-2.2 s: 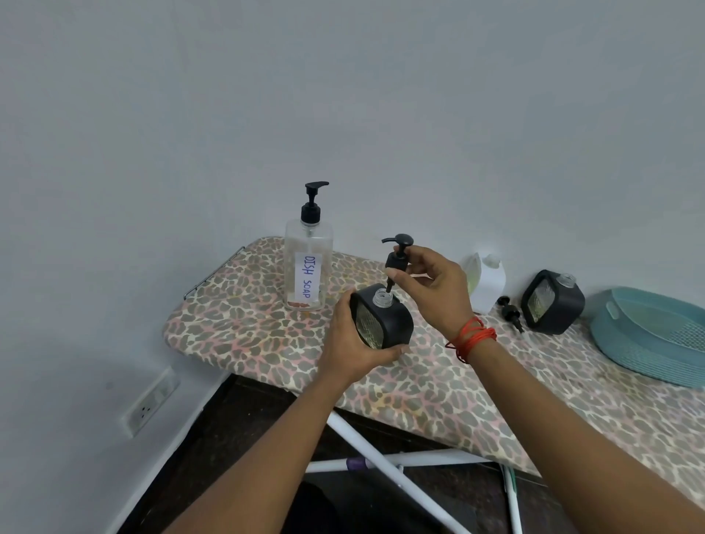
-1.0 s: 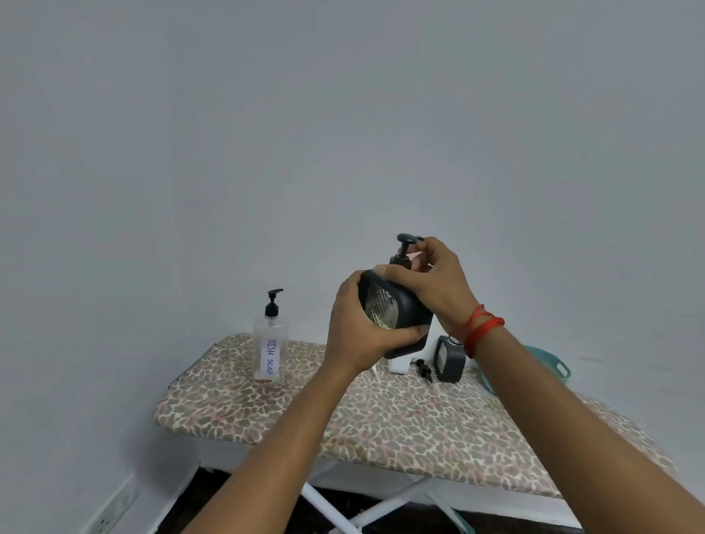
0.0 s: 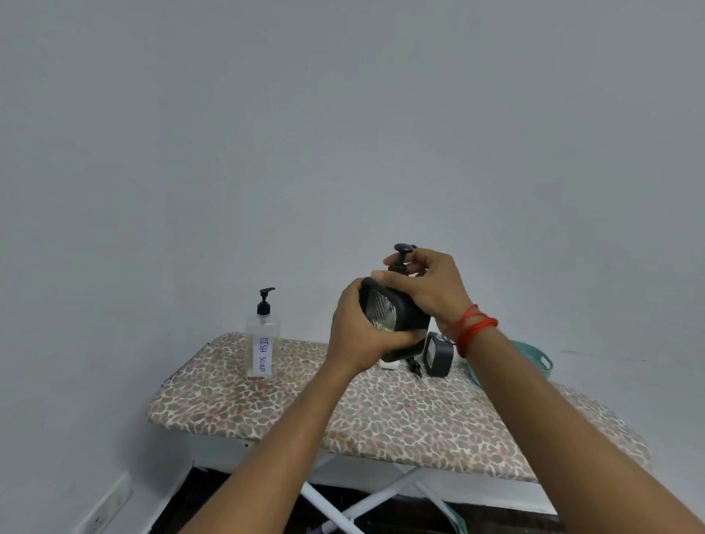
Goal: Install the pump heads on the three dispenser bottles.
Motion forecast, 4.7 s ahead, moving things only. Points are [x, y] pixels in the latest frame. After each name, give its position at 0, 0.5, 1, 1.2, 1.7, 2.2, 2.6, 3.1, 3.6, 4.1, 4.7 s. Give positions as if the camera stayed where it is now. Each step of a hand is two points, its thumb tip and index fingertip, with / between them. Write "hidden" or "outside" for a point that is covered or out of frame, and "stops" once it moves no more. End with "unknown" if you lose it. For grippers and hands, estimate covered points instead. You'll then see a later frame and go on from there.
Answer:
black dispenser bottle: [394, 315] [396, 310] [398, 322] [404, 326] [415, 341] [438, 339] [399, 345] [342, 344] [338, 338] stops
black pump head: [402, 258] [396, 250] [402, 262] [403, 266] [423, 296] [453, 305] [409, 316] [348, 316] [340, 314] stops
white dispenser bottle: [389, 364] [389, 364] [389, 364] [389, 364] [389, 364] [389, 364] [389, 364] [389, 364] [389, 364] [389, 350] [349, 382]
left hand: [423, 331]/[385, 284] [422, 324]/[385, 278] [416, 338]/[392, 285] [425, 340]/[395, 292] [436, 364]/[403, 310] [425, 387]/[398, 356] [361, 399]/[336, 376] [359, 399]/[337, 375] [358, 399]/[336, 374] [358, 396]/[335, 375] [367, 395]/[329, 357]
right hand: [376, 273]/[387, 264] [383, 270]/[386, 259] [393, 278]/[388, 271] [389, 281]/[391, 276] [402, 319]/[419, 317] [433, 322]/[444, 324] [393, 331]/[403, 335] [332, 326]/[346, 328] [335, 322]/[352, 328] [383, 333]/[394, 335] [345, 368]/[351, 358]

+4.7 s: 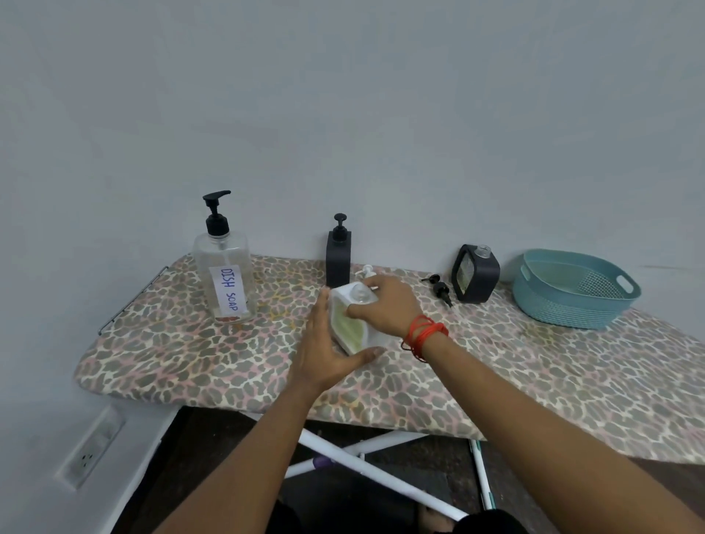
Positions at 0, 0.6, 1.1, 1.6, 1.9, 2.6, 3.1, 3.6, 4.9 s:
white pump head: [368, 272] [369, 280] [371, 257] [374, 226] [359, 265] [355, 281] stops
right hand: [348, 309]/[356, 293] [364, 268]/[379, 276] [365, 261]/[380, 269] [364, 236]/[374, 224] [351, 280]/[355, 267] [344, 298]/[349, 278] [329, 296]/[350, 272] [326, 293]/[362, 264] [339, 296]/[364, 294]

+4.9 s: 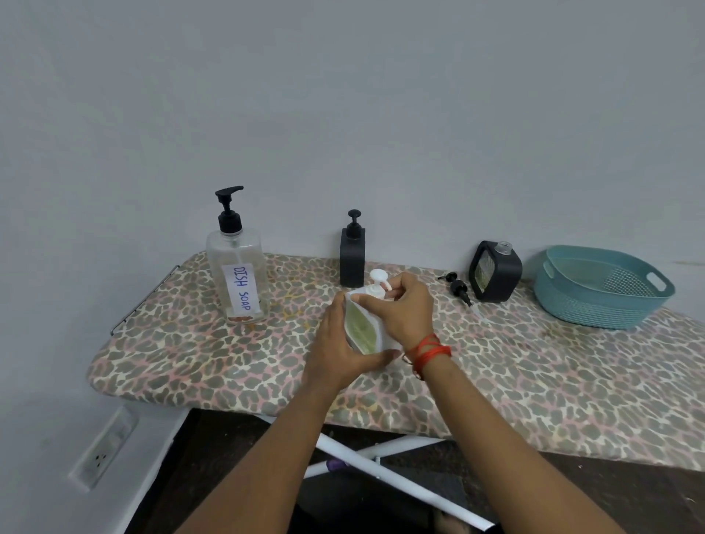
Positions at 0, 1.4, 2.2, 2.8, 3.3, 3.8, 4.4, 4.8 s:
white dispenser bottle: [369, 326] [419, 268] [429, 257] [441, 257] stops
white pump head: [377, 283] [426, 241] [428, 230] stops
black dispenser bottle: [495, 271] [495, 271] [495, 271] [497, 270] [440, 298] [418, 315] stops
black pump head: [457, 287] [457, 287] [457, 287] [457, 287] hidden hidden [466, 268] [457, 221]
left hand: [401, 350]/[341, 290] [409, 341]/[364, 300] [422, 332]/[384, 299] [421, 334]/[389, 303] [463, 335]/[401, 265] [443, 343]/[392, 290] stops
right hand: [356, 295]/[383, 293] [405, 262]/[420, 255] [404, 235]/[433, 244] [494, 263]/[510, 266] [437, 297]/[444, 286] [442, 280]/[449, 281] [466, 277]/[472, 284] [449, 231]/[452, 214]

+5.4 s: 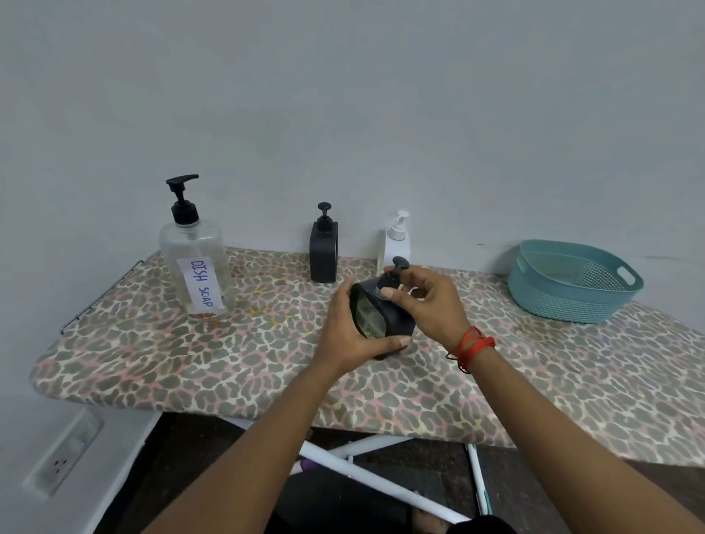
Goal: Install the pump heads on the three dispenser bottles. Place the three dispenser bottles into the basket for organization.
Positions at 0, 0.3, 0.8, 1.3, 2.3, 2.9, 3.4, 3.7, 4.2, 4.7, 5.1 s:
black dispenser bottle: [381, 315] [386, 320] [386, 320] [385, 320] [387, 319] [384, 319] [381, 318] [380, 319] [437, 277] [576, 244] [552, 257]
black pump head: [393, 274] [390, 275] [391, 273] [388, 274] [388, 276] [386, 277] [385, 278] [387, 278] [448, 234] [593, 204] [563, 233]
left hand: [407, 338]/[360, 280] [403, 335]/[377, 279] [407, 337]/[376, 282] [405, 336]/[377, 283] [402, 337]/[375, 283] [394, 336]/[374, 280] [389, 341]/[380, 277] [360, 366]/[341, 298] [426, 354]/[399, 312] [499, 346]/[456, 304] [498, 346]/[457, 303]
right hand: [383, 290]/[387, 277] [371, 293]/[398, 283] [362, 286]/[402, 258] [372, 290]/[401, 260] [376, 278]/[394, 270] [380, 274]/[379, 255] [398, 264]/[387, 247] [371, 308]/[375, 305] [428, 257]/[440, 262] [573, 221]/[582, 228] [547, 249]/[556, 258]

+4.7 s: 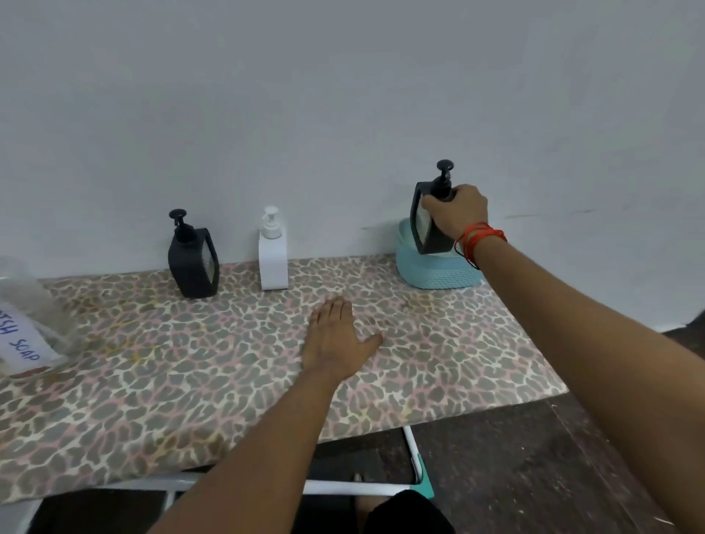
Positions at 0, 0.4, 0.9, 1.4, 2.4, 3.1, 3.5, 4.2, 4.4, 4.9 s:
white dispenser bottle: [273, 260] [273, 260] [273, 260] [273, 260] [278, 253] [461, 164] [461, 227] [450, 239] stops
white pump head: [271, 221] [271, 221] [271, 221] [271, 221] [284, 212] [474, 116] [470, 190] [451, 216] stops
black dispenser bottle: [432, 219] [420, 232] [413, 236] [423, 238] stops
black pump head: [443, 178] [428, 208] [424, 217] stops
left hand: [383, 329]/[343, 293] [383, 328]/[344, 293] [382, 329]/[344, 293] [367, 337]/[332, 301] [248, 355]/[219, 319] [423, 338]/[394, 302] [422, 337]/[393, 302] [422, 335]/[393, 300] [423, 336]/[394, 300] [374, 339]/[346, 303]
right hand: [427, 197]/[439, 202] [416, 226]/[427, 233] [406, 230]/[425, 241] [407, 232]/[419, 231] [270, 243]/[287, 249] [458, 154]/[471, 160] [458, 220]/[472, 224] [440, 239]/[462, 248] [441, 239]/[464, 250] [416, 242]/[419, 248]

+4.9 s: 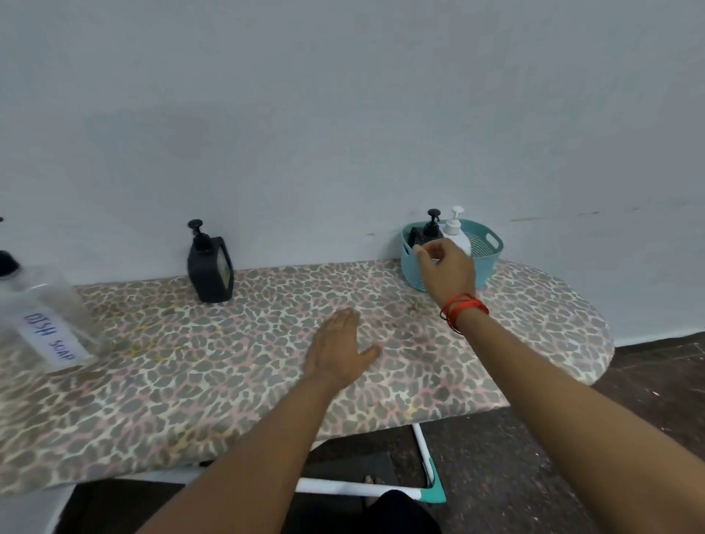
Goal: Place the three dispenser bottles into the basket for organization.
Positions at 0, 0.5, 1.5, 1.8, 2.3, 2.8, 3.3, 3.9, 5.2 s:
black dispenser bottle: [210, 270] [210, 270] [356, 189] [461, 180] [480, 225] [468, 239] [474, 240] [474, 241] [481, 238]
black pump head: [198, 233] [198, 233] [362, 141] [472, 135] [489, 192] [467, 213] [475, 220] [474, 220] [485, 218]
left hand: [380, 341]/[353, 305] [226, 343]/[194, 315] [356, 326]/[318, 293] [426, 328]/[389, 294] [426, 328]/[390, 295] [427, 328]/[390, 296] [427, 328]/[390, 296] [446, 248]/[425, 219] [406, 247]/[385, 222]
right hand: [419, 246]/[422, 251] [191, 259]/[224, 264] [352, 184]/[365, 186] [460, 175]/[470, 178] [480, 224]/[487, 225] [463, 236]/[479, 233] [460, 248]/[491, 243] [460, 252]/[475, 228] [480, 229]/[491, 227]

